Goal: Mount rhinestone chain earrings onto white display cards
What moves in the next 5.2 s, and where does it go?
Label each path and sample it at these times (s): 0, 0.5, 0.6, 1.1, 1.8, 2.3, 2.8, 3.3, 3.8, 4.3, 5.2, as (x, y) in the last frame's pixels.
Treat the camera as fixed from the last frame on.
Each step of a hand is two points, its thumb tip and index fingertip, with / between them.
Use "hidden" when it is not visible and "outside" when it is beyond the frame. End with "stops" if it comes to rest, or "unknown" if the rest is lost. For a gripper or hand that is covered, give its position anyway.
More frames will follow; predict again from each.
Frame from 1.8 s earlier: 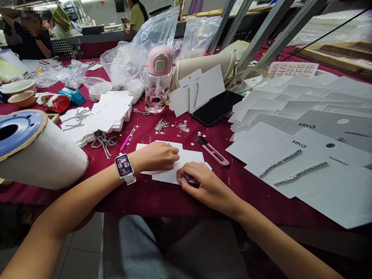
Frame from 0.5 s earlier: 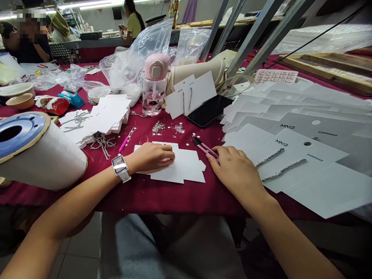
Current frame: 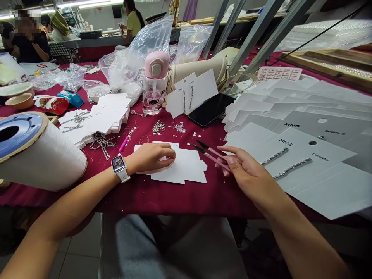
pink thread snips with black blades: (214, 156) (202, 167) (199, 161) (198, 163) (188, 168) (188, 168) (189, 166) (192, 170) (191, 171) (186, 173) (216, 160)
white display card with rhinestone earrings: (176, 164) (174, 165) (174, 165) (174, 165) (172, 167) (173, 167) (173, 166) (172, 163) (169, 161) stops
left hand: (172, 160)/(171, 161) (172, 161)/(173, 161) (171, 161)/(172, 161) (172, 160)/(172, 161) (173, 160)/(173, 161) (174, 161)/(173, 162) (174, 160)/(173, 160) (163, 158)/(165, 154) (166, 185)/(173, 177) (167, 186)/(173, 178) (156, 160)/(159, 155)
right hand: (224, 156)/(214, 153) (200, 153)/(211, 171) (194, 156)/(207, 169) (203, 154)/(213, 176) (194, 161)/(203, 175) (194, 160)/(203, 175) (195, 159)/(203, 174) (198, 175)/(191, 166) (196, 175)/(188, 165) (202, 177)/(185, 169) (213, 161)/(217, 159)

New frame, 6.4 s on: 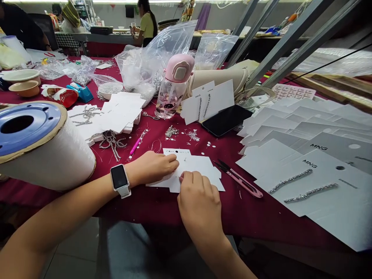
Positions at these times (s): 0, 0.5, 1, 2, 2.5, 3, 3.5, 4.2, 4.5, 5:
left hand: (171, 168)/(169, 167) (173, 173)/(175, 167) (177, 172)/(171, 173) (173, 176)/(173, 174) (171, 174)/(173, 173) stops
right hand: (190, 183)/(184, 182) (187, 181)/(183, 180) (188, 180)/(183, 182) (193, 192)/(183, 190) (196, 190)/(188, 191) (186, 182)/(187, 182) (182, 180)/(183, 183) (187, 182)/(184, 188) (183, 180)/(183, 188) (183, 182)/(183, 189)

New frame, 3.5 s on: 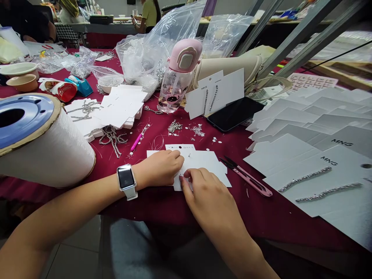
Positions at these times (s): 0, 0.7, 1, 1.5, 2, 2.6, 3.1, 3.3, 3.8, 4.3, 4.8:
pink thread snips with black blades: (246, 177) (246, 177) (246, 177) (246, 177) (244, 172) (309, 158) (239, 140) (243, 145) (230, 156) (205, 167) (243, 168)
white display card with rhinestone earrings: (187, 165) (187, 164) (187, 163) (186, 164) (189, 166) (195, 168) stops
left hand: (176, 169)/(175, 167) (172, 170)/(174, 170) (174, 170)/(174, 171) (173, 169)/(175, 170) (176, 154)/(178, 148) (188, 165)/(185, 162) (186, 165)/(180, 162) (185, 164)/(181, 162) (186, 167)/(181, 166) (186, 167)/(180, 164) (184, 169)/(178, 167)
right hand: (185, 178)/(186, 181) (190, 179)/(187, 186) (185, 177)/(185, 186) (186, 179)/(185, 186) (258, 176)/(259, 176) (298, 173)/(307, 167) (232, 131)/(242, 146) (238, 137)/(248, 151) (223, 145)/(235, 166) (214, 154)/(222, 171) (244, 170)/(254, 181)

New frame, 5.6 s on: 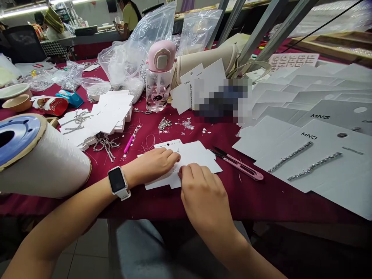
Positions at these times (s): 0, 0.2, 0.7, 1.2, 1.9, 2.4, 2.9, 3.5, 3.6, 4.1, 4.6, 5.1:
left hand: (174, 165)/(173, 162) (174, 167)/(169, 166) (175, 170)/(172, 169) (173, 168)/(166, 170) (173, 173)/(168, 172) (173, 172)/(167, 173) (173, 173)/(167, 173) (174, 173)/(168, 173) (173, 174)/(168, 174) (172, 171)/(166, 173) (174, 168)/(167, 170) (174, 166)/(167, 170)
right hand: (190, 175)/(184, 176) (187, 176)/(182, 177) (192, 177)/(180, 173) (190, 183)/(176, 182) (193, 183)/(180, 186) (191, 181)/(183, 189) (181, 176)/(182, 179) (193, 178)/(183, 176) (196, 182)/(181, 179) (183, 175)/(179, 180) (184, 177)/(180, 180) (189, 182)/(183, 187)

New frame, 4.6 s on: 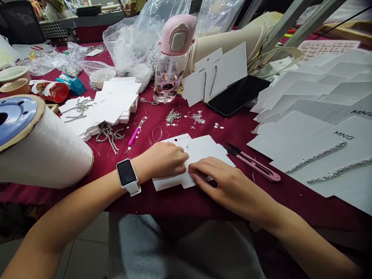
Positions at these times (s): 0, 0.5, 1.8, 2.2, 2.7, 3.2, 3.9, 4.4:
pink thread snips with black blades: (252, 163) (252, 163) (259, 144) (219, 140) (205, 163) (202, 163) (210, 156) (213, 164)
left hand: (182, 163)/(174, 164) (182, 161)/(174, 164) (181, 163)/(178, 162) (180, 162)/(178, 163) (183, 161)/(180, 163) (183, 161)/(180, 163) (179, 151)/(172, 155) (177, 185)/(192, 179)
right hand: (194, 173)/(189, 176) (199, 178)/(191, 183) (263, 152)/(253, 153) (215, 133)/(217, 154) (211, 147)/(218, 164) (207, 148)/(215, 165) (210, 147)/(212, 159) (215, 167)/(207, 162)

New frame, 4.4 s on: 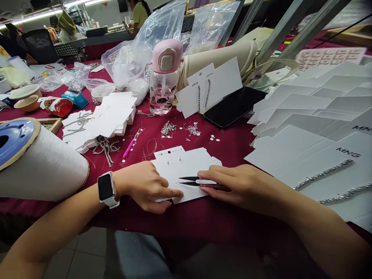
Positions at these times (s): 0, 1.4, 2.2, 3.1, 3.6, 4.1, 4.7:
pink thread snips with black blades: (201, 182) (193, 188) (224, 154) stops
white display card with rhinestone earrings: (181, 174) (185, 173) (176, 184) hidden hidden hidden outside
left hand: (167, 202)/(183, 196) (166, 199)/(182, 198) (152, 149)/(151, 145) (146, 140)/(147, 133) (145, 142)/(149, 136) (151, 148)/(151, 147) (146, 134)/(144, 131)
right hand: (205, 185)/(199, 178) (213, 185)/(196, 184) (178, 200)/(177, 173) unknown

